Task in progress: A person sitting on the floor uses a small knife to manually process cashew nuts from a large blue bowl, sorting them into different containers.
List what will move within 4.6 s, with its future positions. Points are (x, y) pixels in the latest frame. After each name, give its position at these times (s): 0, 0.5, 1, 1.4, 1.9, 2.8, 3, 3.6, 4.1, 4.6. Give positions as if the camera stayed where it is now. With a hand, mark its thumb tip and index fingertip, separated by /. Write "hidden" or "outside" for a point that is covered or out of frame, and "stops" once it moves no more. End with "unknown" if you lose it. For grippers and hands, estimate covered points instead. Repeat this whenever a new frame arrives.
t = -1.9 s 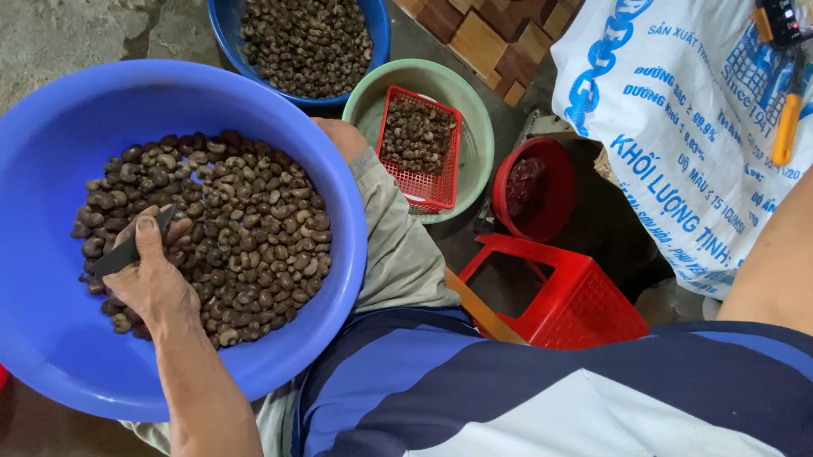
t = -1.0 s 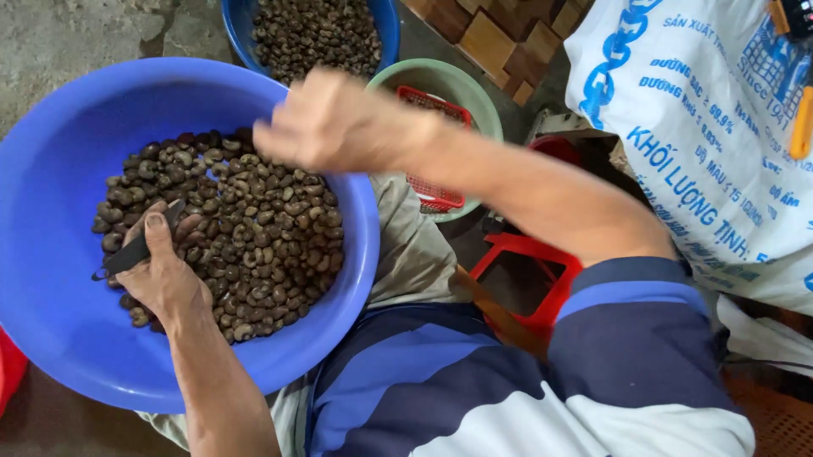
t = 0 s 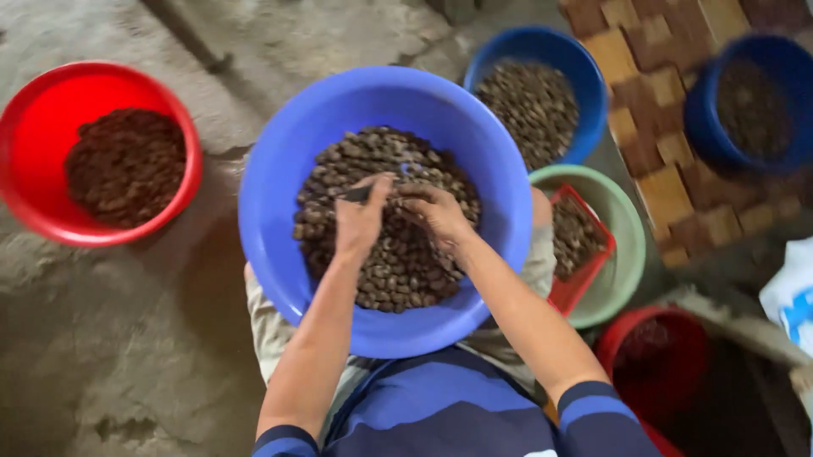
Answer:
small black knife: (363, 193) (377, 200) (381, 201) (371, 199) (364, 198) (363, 195) stops
cashew nut: (398, 194) (401, 183) (409, 186) (405, 185) (400, 185) (398, 185) (405, 178) stops
left hand: (384, 180)/(387, 177) (397, 189)/(398, 184) (393, 189)/(399, 182) (391, 185)/(399, 180) (388, 185)/(394, 179) (399, 188)/(402, 183) (388, 180)/(393, 175) stops
right hand: (404, 205)/(403, 191) (405, 195)/(404, 179) (407, 195)/(406, 181) (412, 192)/(414, 179) (409, 193)/(409, 182) (410, 190)/(416, 179) (411, 183)/(415, 171) (413, 185)/(409, 178) stops

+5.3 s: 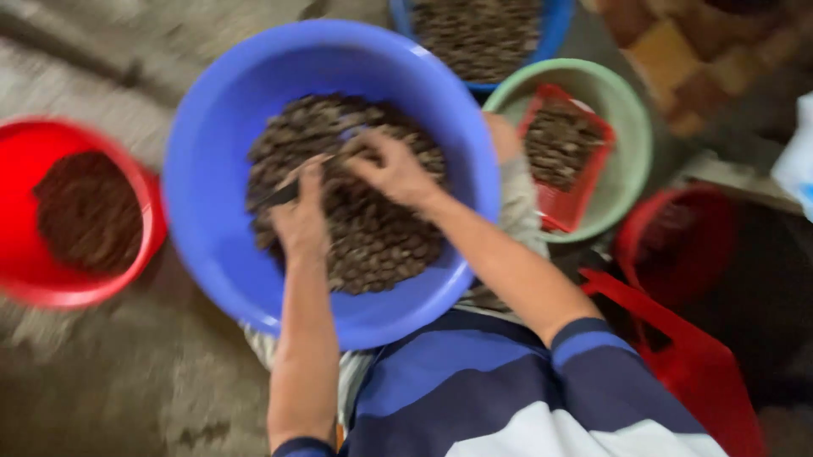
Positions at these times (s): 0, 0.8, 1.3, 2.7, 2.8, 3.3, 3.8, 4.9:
small black knife: (291, 189) (308, 191) (304, 188) (302, 184) (301, 190) (301, 193) (300, 194) (288, 199)
cashew nut: (340, 160) (348, 160) (560, 130) hidden hidden hidden hidden hidden
cashew nut: hidden hidden hidden (345, 162) (340, 158) (335, 161) (333, 160) (326, 167)
left hand: (308, 168)/(309, 163) (329, 171)/(332, 163) (321, 173)/(327, 161) (314, 167)/(326, 154) (314, 167)/(324, 153) (315, 170)/(324, 155) (312, 169)/(323, 157) (299, 182)/(306, 170)
right hand: (346, 171)/(343, 156) (353, 164)/(351, 143) (553, 135)/(557, 117) (356, 170)/(356, 160) (341, 167)/(342, 162) (340, 161)/(341, 157) (341, 160)/(340, 156) (334, 177)/(329, 162)

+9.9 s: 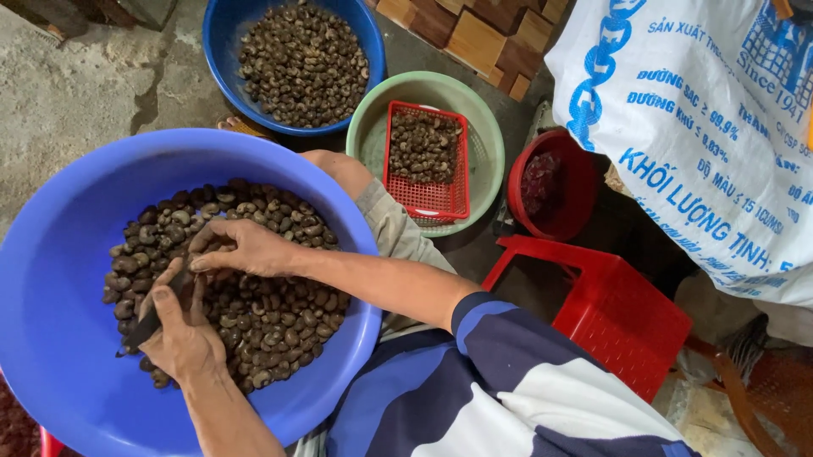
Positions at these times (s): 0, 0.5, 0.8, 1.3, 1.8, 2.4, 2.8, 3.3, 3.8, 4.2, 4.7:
cashew nut: (189, 261) (201, 241) (322, 124) hidden hidden hidden hidden hidden hidden hidden hidden
left hand: (157, 290)/(167, 277) (159, 287)/(163, 277) (150, 283)/(157, 273) (168, 278)/(168, 267) (151, 293)/(145, 281) (160, 287)/(155, 276) (163, 285)/(159, 274) (171, 280)/(164, 272) (163, 286)/(161, 276) stops
right hand: (202, 267)/(197, 255) (208, 254)/(201, 239) (319, 142)/(318, 128) (426, 116)/(438, 118) (229, 282)/(220, 275) (241, 298)/(230, 295) (239, 308)/(222, 304) (199, 262)/(197, 248) (195, 263)/(188, 253) (196, 270)/(184, 253) (197, 272)/(188, 255)

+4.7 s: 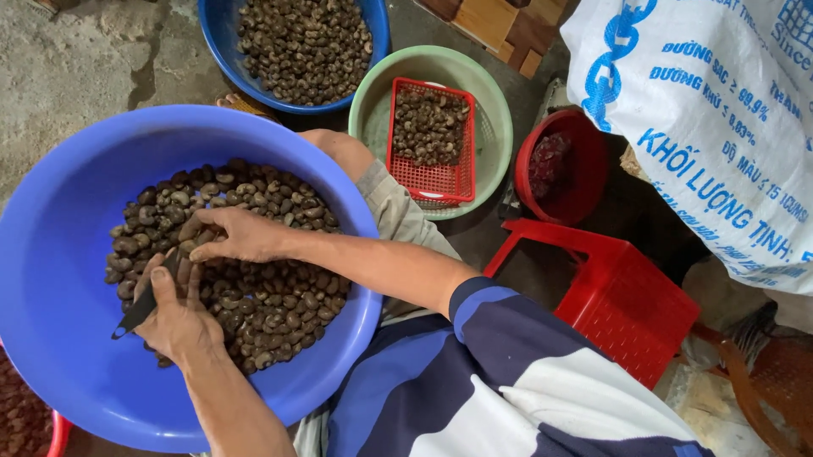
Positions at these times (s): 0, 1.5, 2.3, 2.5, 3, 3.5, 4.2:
small black knife: (147, 298) (153, 295) (159, 284) (156, 287) (164, 287) (167, 287) (160, 293)
left hand: (163, 271)/(159, 263) (167, 271)/(166, 257) (172, 256)/(172, 244) (165, 257)/(169, 245) (174, 259)/(176, 245) (174, 258)/(181, 243) (168, 264)/(176, 249)
right hand: (197, 258)/(188, 241) (195, 260)/(189, 238) (200, 258)/(207, 234) (195, 254)/(204, 235) (202, 239)/(200, 229) (205, 241)/(201, 231) (201, 247)/(199, 237)

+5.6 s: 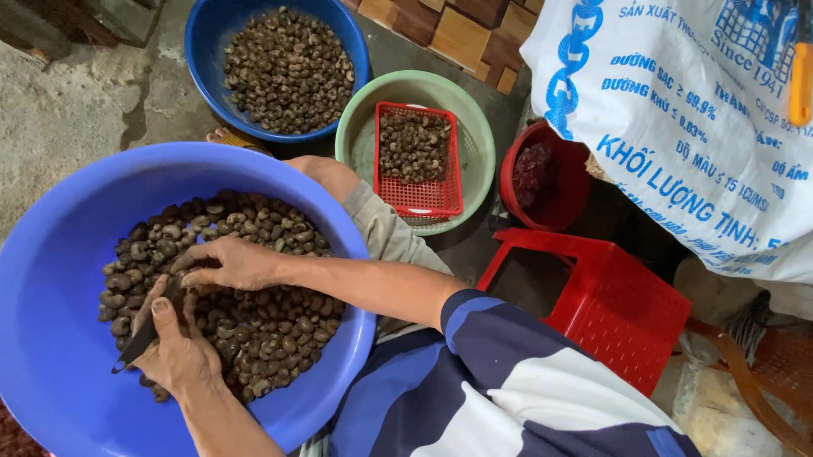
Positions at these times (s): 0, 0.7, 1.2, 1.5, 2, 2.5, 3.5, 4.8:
cashew nut: (180, 275) (180, 279) (178, 276) (176, 272) (178, 270) (334, 105) hidden hidden
left hand: (155, 302)/(156, 292) (158, 300)/(156, 289) (155, 300)/(155, 290) (155, 303)/(152, 293) (155, 300)/(155, 289) (162, 295)/(159, 284) (167, 294)/(170, 283) (150, 289)/(155, 280)
right hand: (192, 282)/(178, 274) (191, 284)/(181, 274) (190, 281)/(181, 273) (189, 276)/(182, 272) (190, 275)/(185, 266) (333, 122)/(330, 103) (242, 237)/(218, 223) (173, 279)/(184, 259)

